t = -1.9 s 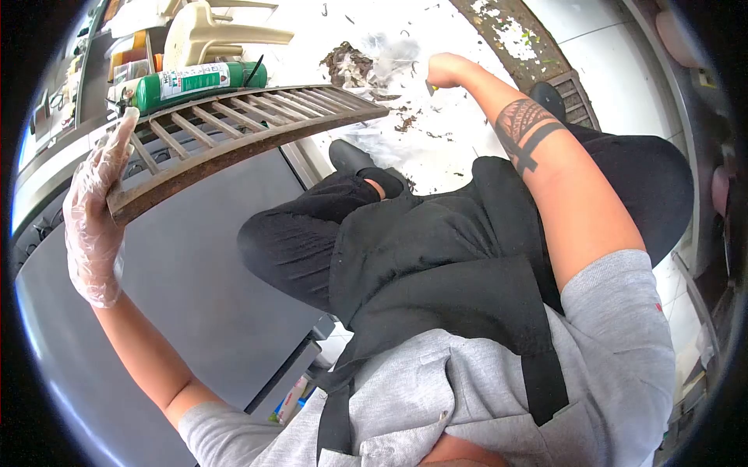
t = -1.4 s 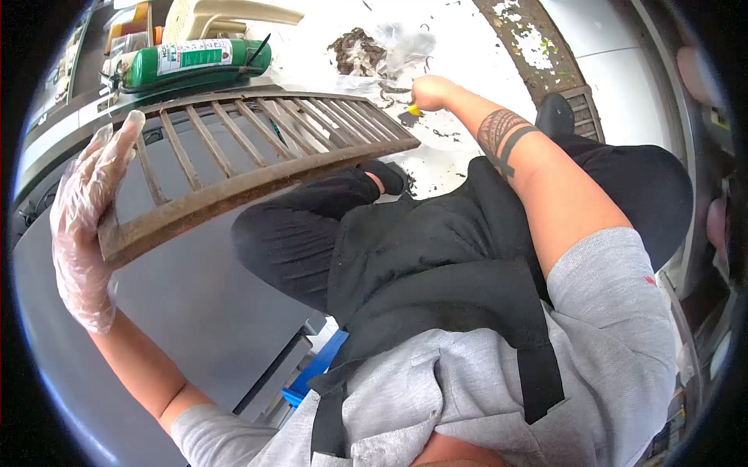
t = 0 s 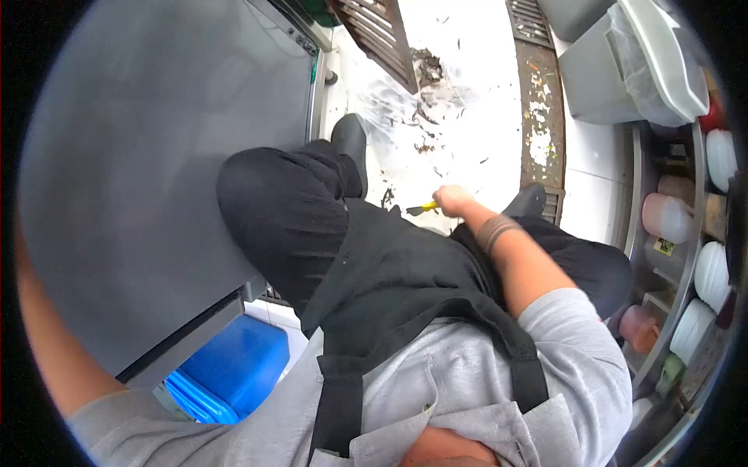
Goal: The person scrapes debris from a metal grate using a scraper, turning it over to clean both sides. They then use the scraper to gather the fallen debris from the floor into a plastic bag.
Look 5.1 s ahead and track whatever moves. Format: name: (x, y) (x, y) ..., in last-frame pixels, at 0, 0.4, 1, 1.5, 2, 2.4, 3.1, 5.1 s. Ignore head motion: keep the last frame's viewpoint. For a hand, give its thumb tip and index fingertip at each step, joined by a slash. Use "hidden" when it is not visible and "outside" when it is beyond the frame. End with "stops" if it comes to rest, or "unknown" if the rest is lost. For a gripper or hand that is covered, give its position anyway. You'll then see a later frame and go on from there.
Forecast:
rusty metal drain grate: (372, 21) (382, 18) outside (420, 14) (434, 35) (438, 110) (414, 105) hidden
yellow-handled scraper: (425, 208) (420, 101) (445, 74) (451, 159) (451, 211) (543, 167) (542, 161) hidden
right hand: (443, 203)/(440, 200) (448, 105)/(436, 98) (478, 82)/(475, 76) unknown

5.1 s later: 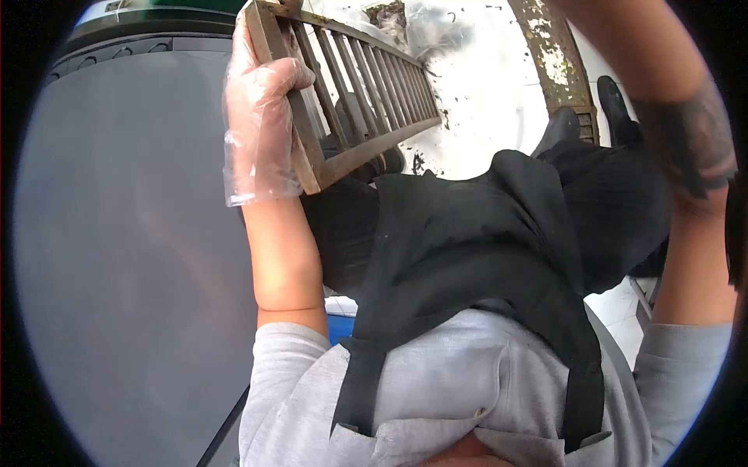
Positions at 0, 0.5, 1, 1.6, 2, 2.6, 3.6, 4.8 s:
rusty metal drain grate: hidden (359, 86) (350, 83) (371, 87) (372, 80) (388, 72) (384, 68) (348, 57)
yellow-handled scraper: hidden outside outside (349, 8) (364, 17) (372, 18) (389, 27) (389, 36)

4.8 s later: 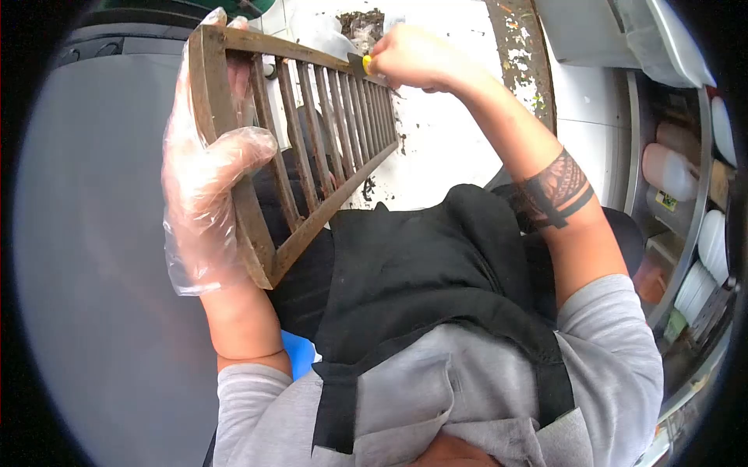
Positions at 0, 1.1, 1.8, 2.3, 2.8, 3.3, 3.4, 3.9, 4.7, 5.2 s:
rusty metal drain grate: (321, 126) (325, 83) (321, 178) (356, 175) (354, 161) (363, 154) (366, 152) (357, 168) (353, 155) (346, 162)
yellow-handled scraper: (366, 65) hidden (456, 143) (458, 278) (415, 250) (397, 179) (403, 180) (401, 188) (374, 193) (399, 162)
left hand: (260, 135)/(226, 20) (267, 106)/(230, 11) (280, 173)/(258, 52) (340, 140)/(331, 38) (314, 139)/(295, 43) (306, 137)/(291, 49) (304, 138)/(291, 46) (296, 161)/(291, 55) (289, 144)/(272, 45) (292, 144)/(289, 71)
right hand: (377, 67)/(384, 72) (395, 78)/(399, 86) (471, 150)/(467, 151) (505, 292)/(492, 261) (438, 250)/(443, 230) (415, 173)/(412, 167) (422, 170)/(417, 163) (421, 183)/(415, 183) (394, 200)/(390, 191) (407, 165)/(413, 161)

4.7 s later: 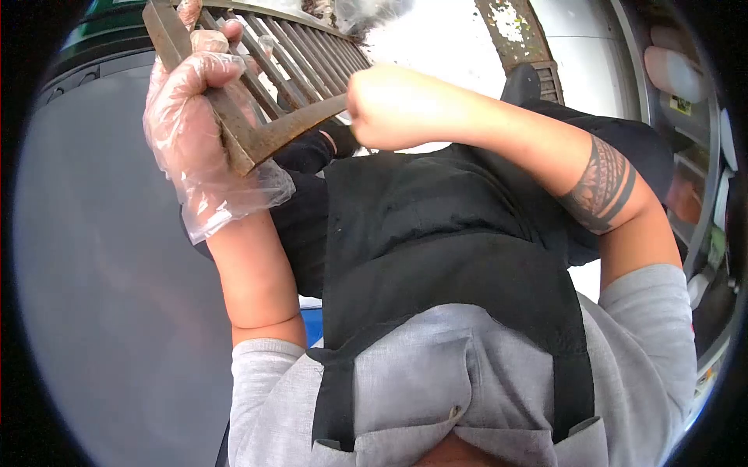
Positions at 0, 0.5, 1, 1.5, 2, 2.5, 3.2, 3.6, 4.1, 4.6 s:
rusty metal drain grate: (292, 68) (280, 70) (281, 63) (285, 59) (292, 39) (283, 44) (305, 23) (287, 85) (306, 86) (329, 60)
yellow-handled scraper: (346, 117) (375, 91) (374, 92) (375, 94) (381, 86) (383, 90) (400, 94) (457, 77) (466, 77) (473, 56)
left hand: (219, 66)/(200, 10) (221, 65)/(214, 18) (214, 75)/(202, 17) (212, 81)/(197, 26) (211, 77)/(203, 14) (203, 77)/(193, 21) (205, 67)/(203, 12) (168, 81)/(161, 32) (159, 11)/(148, 1) outside
right hand: (366, 117)/(364, 114) (382, 90)/(390, 87) (382, 88)/(392, 90) (383, 90)/(391, 93) (384, 88)/(391, 88) (391, 90)/(397, 93) (403, 86)/(409, 88) (459, 81)/(463, 81) (472, 78)/(476, 77) (507, 89)/(481, 38)

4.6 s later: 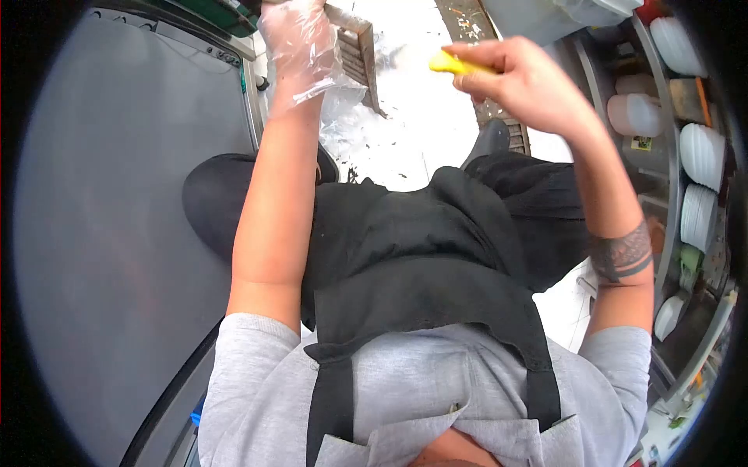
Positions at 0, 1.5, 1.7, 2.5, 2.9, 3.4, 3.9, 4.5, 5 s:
rusty metal drain grate: (351, 53) hidden hidden (338, 39) (337, 25) (306, 40) (298, 55) (296, 50) (294, 43)
yellow-handled scraper: (444, 63) hidden hidden (371, 104) (382, 112) (383, 105) (383, 104) (392, 103) (412, 94)

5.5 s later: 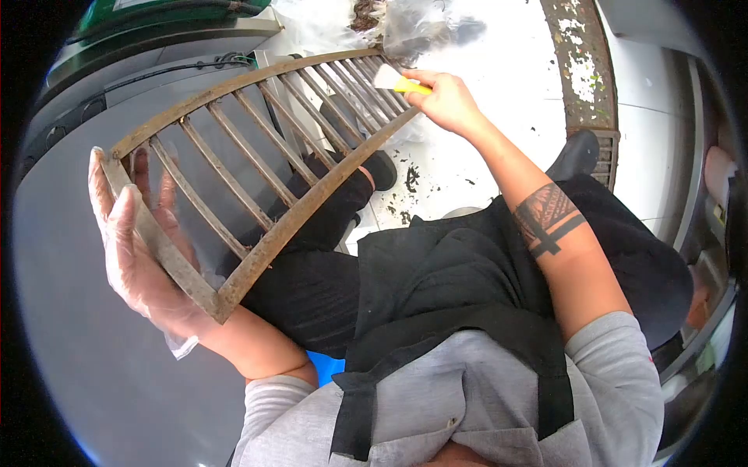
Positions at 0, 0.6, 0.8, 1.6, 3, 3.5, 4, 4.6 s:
rusty metal drain grate: (298, 128) (262, 160) (263, 150) (285, 152) (261, 180) (264, 186) (256, 164) (263, 173)
yellow-handled scraper: (402, 84) (382, 85) (362, 76) (377, 70) (294, 57) (272, 52) (309, 46) (298, 40)
left hand: (122, 192)/(110, 155) (135, 177)/(113, 135) (135, 165)/(114, 114) (133, 157)/(109, 100) (83, 127)/(120, 81) (146, 166)/(126, 101) (140, 153)/(121, 77) (136, 147)/(121, 73)
right hand: (412, 95)/(410, 78) (386, 103)/(388, 98) (381, 90)/(384, 85) (392, 73)/(393, 74) (308, 64)/(289, 67) (279, 57)/(277, 45) (315, 55)/(310, 35) (308, 48)/(296, 26)

